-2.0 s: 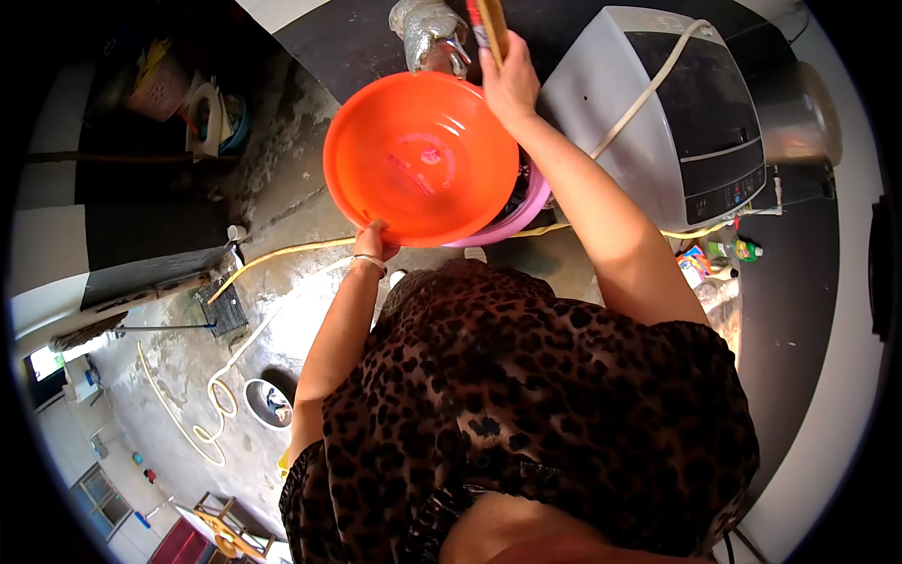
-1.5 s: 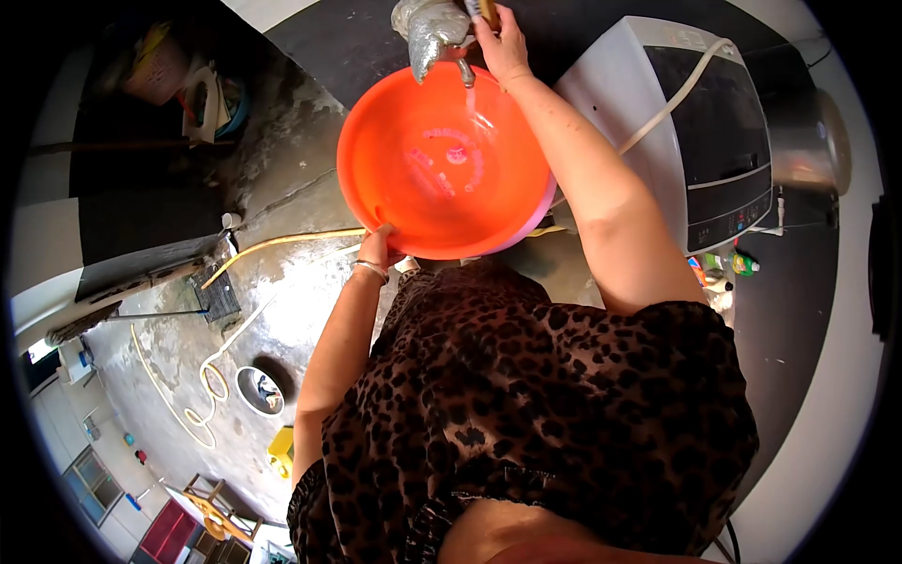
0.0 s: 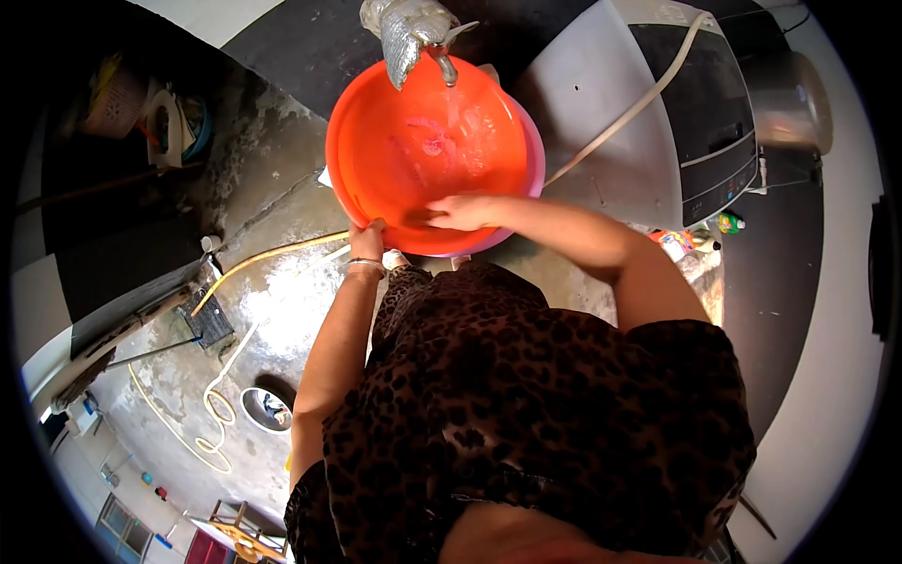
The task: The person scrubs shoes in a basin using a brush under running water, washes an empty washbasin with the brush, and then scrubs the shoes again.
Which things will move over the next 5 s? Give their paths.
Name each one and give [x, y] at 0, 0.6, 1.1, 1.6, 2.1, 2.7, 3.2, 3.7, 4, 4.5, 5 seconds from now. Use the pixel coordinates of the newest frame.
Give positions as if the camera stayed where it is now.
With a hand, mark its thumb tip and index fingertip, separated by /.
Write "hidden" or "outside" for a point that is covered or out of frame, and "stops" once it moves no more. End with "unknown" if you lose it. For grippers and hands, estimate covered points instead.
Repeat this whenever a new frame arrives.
orange plastic washbasin: [428, 155] [440, 159] [443, 169] [436, 180] [484, 157] [524, 151] [555, 131] [544, 179] [540, 182] [563, 156] [430, 177]
wooden scrub brush with red bristles: [426, 216] [398, 194] [395, 189] [513, 89] [591, 130] [629, 142] [617, 186] [591, 277] [602, 268] [696, 222] [655, 232]
left hand: [380, 218]/[377, 211] [393, 224]/[392, 219] [395, 232]/[391, 225] [375, 241]/[374, 231] [403, 204]/[404, 199] [453, 177]/[444, 163] [456, 138]/[476, 147] [474, 207]/[485, 184] [503, 191]/[512, 173] [479, 218]/[466, 206] [348, 259]/[320, 243]
right hand: [432, 223]/[427, 207] [415, 200]/[404, 174] [400, 197]/[395, 182] [517, 129]/[533, 94] [575, 144]/[582, 127] [603, 170]/[623, 149] [610, 204]/[637, 179] [612, 258]/[619, 260] [616, 250]/[630, 245] [662, 218]/[686, 209] [594, 229]/[631, 209]

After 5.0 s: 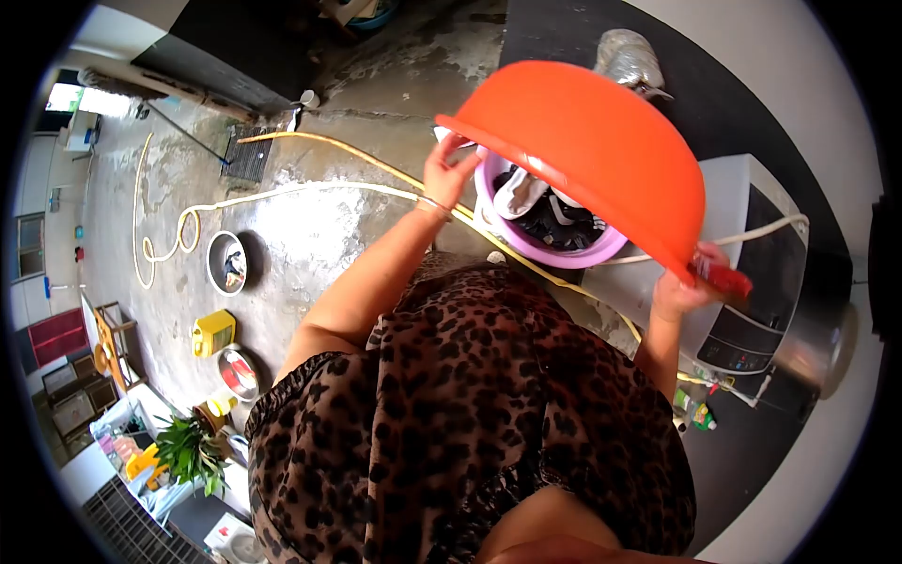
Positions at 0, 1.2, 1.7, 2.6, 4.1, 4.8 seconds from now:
orange plastic washbasin: [581, 158] [391, 164] stops
wooden scrub brush with red bristles: [720, 278] [515, 165] [511, 167] [604, 210] [616, 237] [574, 201]
white shoe: [567, 202] [567, 202] [567, 202] [567, 202] [580, 197] [539, 219]
left hand: [483, 157]/[469, 131] [379, 181]/[377, 185] [384, 198]/[394, 203] [527, 195]/[525, 188] [588, 211]/[583, 211] [550, 212]/[546, 200]
right hand: [683, 251]/[712, 253] [503, 176]/[516, 166] [501, 178]/[518, 165] [591, 217]/[597, 225] [598, 238]/[600, 233] [577, 206]/[581, 197]

